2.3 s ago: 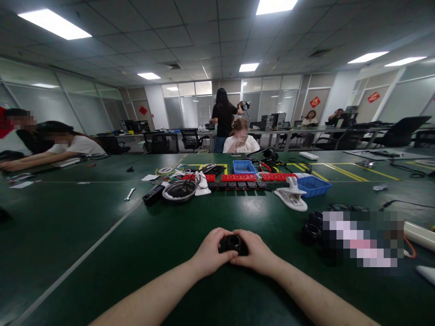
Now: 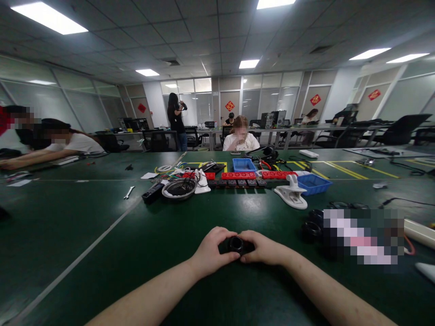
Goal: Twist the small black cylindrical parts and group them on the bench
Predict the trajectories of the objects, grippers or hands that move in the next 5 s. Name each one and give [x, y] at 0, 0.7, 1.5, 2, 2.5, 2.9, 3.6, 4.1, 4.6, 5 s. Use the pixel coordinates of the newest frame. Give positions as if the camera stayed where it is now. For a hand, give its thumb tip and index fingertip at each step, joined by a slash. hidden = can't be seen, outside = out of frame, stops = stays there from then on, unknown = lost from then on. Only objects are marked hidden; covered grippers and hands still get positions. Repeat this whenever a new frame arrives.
right hand: [243, 263]/[237, 251] [243, 262]/[238, 251] [233, 256]/[241, 247] [238, 262]/[232, 244] [240, 262]/[232, 246] [240, 262]/[233, 246] [230, 261]/[237, 244] [244, 267]/[234, 250] [244, 267]/[236, 251] [235, 263]/[240, 247]

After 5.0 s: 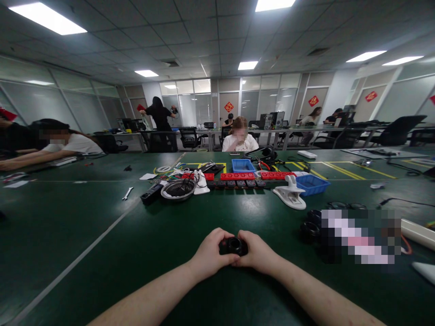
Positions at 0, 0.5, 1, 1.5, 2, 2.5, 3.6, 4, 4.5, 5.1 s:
right hand: [234, 264]/[240, 248] [238, 265]/[232, 247] [240, 265]/[235, 251] [233, 260]/[240, 248] [239, 265]/[233, 250] [240, 266]/[236, 252] [236, 268]/[232, 246] [243, 271]/[237, 252] [243, 271]/[237, 253] [230, 264]/[239, 249]

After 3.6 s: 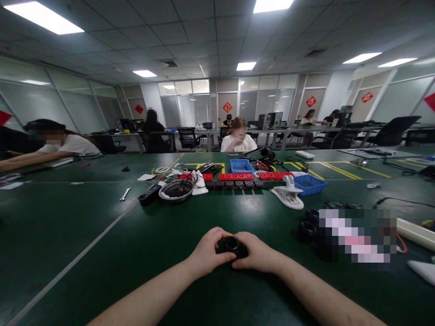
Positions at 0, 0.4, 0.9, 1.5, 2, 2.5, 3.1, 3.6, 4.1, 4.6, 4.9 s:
left hand: [235, 257]/[234, 241] [235, 265]/[241, 244] [237, 266]/[239, 246] [235, 260]/[232, 243] [235, 262]/[234, 245] [235, 262]/[234, 245] [235, 258]/[229, 243] stops
right hand: [234, 269]/[230, 247] [241, 272]/[235, 253] [241, 272]/[235, 254] [228, 265]/[237, 250] [237, 270]/[232, 253] [238, 270]/[234, 255] [231, 261]/[237, 250] [236, 267]/[229, 247] [237, 267]/[230, 249] [235, 268]/[235, 250] [231, 262]/[236, 248]

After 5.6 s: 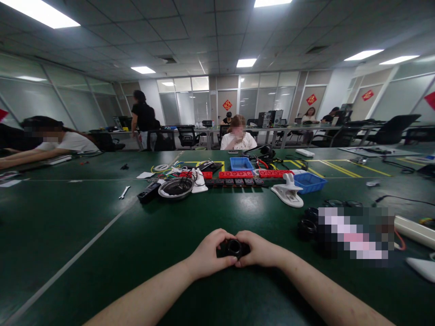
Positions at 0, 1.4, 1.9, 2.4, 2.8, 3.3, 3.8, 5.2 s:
right hand: [238, 268]/[235, 253] [229, 265]/[235, 248] [238, 265]/[233, 249] [238, 265]/[232, 249] [233, 266]/[236, 248] [231, 265]/[229, 242] [238, 265]/[233, 248] [237, 263]/[230, 245]

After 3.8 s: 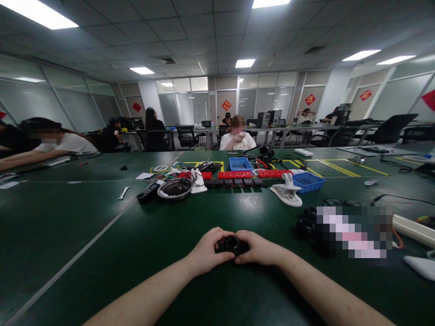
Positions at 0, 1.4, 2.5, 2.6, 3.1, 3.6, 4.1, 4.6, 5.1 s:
right hand: [238, 264]/[232, 248] [236, 263]/[229, 245] [229, 262]/[233, 246] [230, 267]/[229, 245] [238, 265]/[231, 248] [232, 263]/[235, 247] [236, 264]/[233, 249] [237, 265]/[232, 250] [230, 259]/[236, 247]

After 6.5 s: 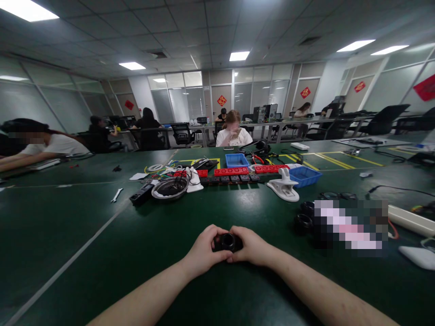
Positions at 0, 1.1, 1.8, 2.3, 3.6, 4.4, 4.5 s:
small black cylindrical part with housing: [227, 242] [227, 242] [226, 244] [228, 247] [227, 245] [234, 266] [236, 266]
left hand: [231, 254]/[229, 238] [230, 253]/[231, 236] [229, 255]/[226, 239] [230, 262]/[233, 242] [229, 258]/[229, 240] [231, 284]/[242, 260] [233, 284]/[240, 260]
right hand: [229, 263]/[232, 244] [233, 260]/[228, 246] [226, 260]/[231, 247] [237, 266]/[228, 252] [228, 265]/[223, 241] [243, 286]/[234, 267] [243, 286]/[237, 268]

